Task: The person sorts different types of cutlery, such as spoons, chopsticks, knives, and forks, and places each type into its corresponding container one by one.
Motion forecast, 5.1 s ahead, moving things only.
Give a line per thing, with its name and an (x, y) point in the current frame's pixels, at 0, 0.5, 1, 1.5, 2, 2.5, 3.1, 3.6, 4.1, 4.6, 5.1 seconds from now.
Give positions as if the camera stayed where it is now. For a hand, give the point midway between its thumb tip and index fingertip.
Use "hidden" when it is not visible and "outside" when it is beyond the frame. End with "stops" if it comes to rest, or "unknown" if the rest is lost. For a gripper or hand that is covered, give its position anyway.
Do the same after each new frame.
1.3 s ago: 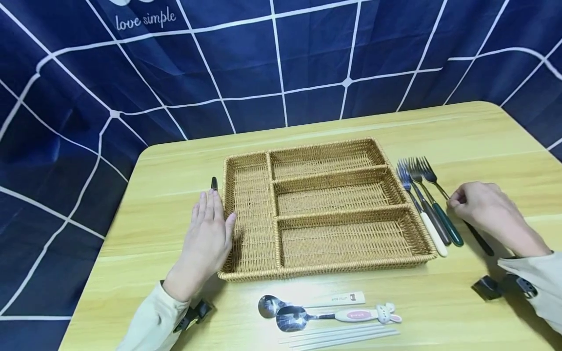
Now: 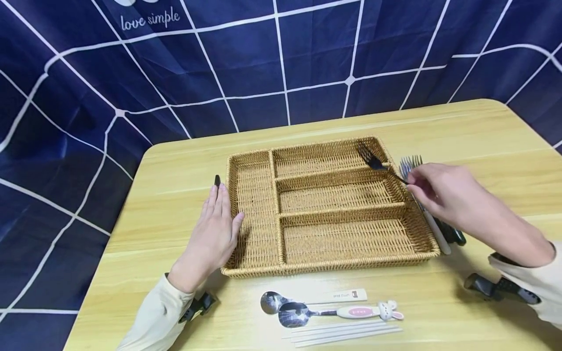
all-black fork: (408, 184) (362, 209) (351, 233) (339, 240) (338, 238) (339, 238) (337, 239) (337, 239) (337, 239) (338, 238) (342, 239)
right hand: (421, 187) (381, 208) (374, 233) (359, 239) (355, 237) (357, 237) (352, 238) (352, 238) (351, 239) (350, 240) (440, 192)

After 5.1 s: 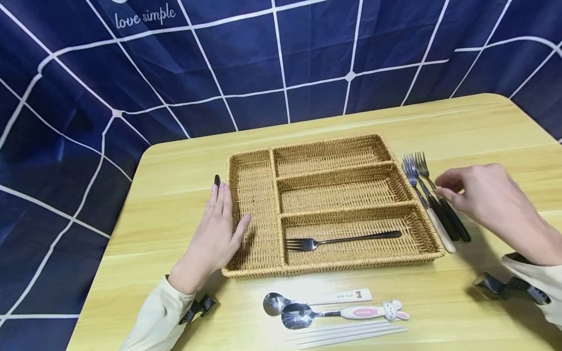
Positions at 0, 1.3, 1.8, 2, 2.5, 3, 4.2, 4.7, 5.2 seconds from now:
gold fork with green handle: (441, 197) (460, 183) (457, 176) (457, 174) (463, 168) (439, 168) (347, 221) (344, 225) (339, 228)
right hand: (445, 191) (479, 191) (480, 183) (478, 182) (485, 174) (457, 169) (361, 222) (368, 227) (362, 227)

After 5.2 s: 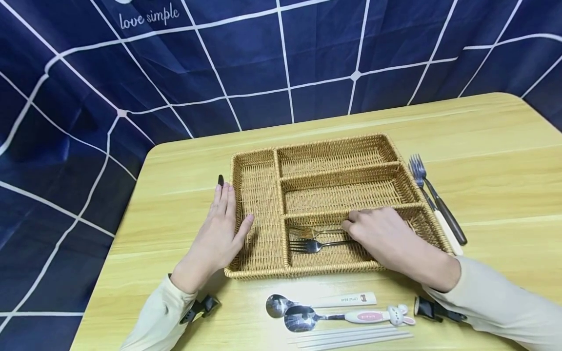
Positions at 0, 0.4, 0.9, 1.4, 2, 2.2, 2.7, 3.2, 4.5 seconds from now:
fork with dark brown handle: (437, 198) (437, 198) (437, 198) (437, 198) (438, 198) (444, 198) (454, 191) (463, 174) (437, 175)
right hand: (367, 229) (366, 231) (436, 174) (462, 194) (454, 204) (460, 202) (466, 194) (474, 178) (452, 177)

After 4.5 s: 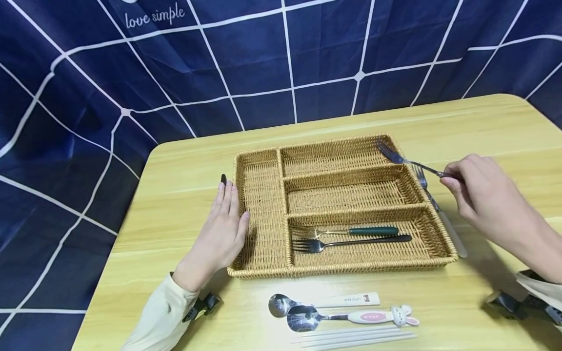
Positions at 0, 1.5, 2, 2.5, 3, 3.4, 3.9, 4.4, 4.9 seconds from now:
fork with dark brown handle: (443, 175) (365, 240) (361, 247) (359, 249) (357, 254) (352, 256) stops
right hand: (457, 177) (376, 244) (371, 252) (371, 255) (374, 257) (368, 264) (367, 264) (366, 264) (405, 198)

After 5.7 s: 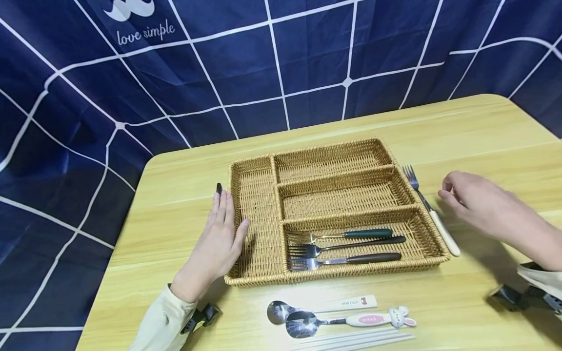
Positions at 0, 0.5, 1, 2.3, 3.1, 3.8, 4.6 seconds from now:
fork with white handle: (431, 211) (432, 211) (440, 210) (439, 187) (436, 185) (432, 184) (414, 188)
right hand: (454, 194) (451, 221) (453, 219) (452, 196) (450, 193) (449, 192) (430, 198)

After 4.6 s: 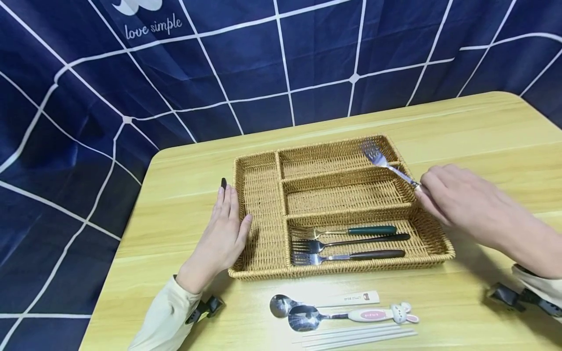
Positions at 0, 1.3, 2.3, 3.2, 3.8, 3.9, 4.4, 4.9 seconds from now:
fork with white handle: (418, 186) (369, 228) (353, 239) stops
bunch of white chopsticks: (353, 336) (353, 336) (353, 336) (353, 336) (353, 336) (353, 336) (341, 343) (339, 338)
right hand: (435, 196) (385, 231) (370, 243) (365, 241) (367, 342) outside outside outside

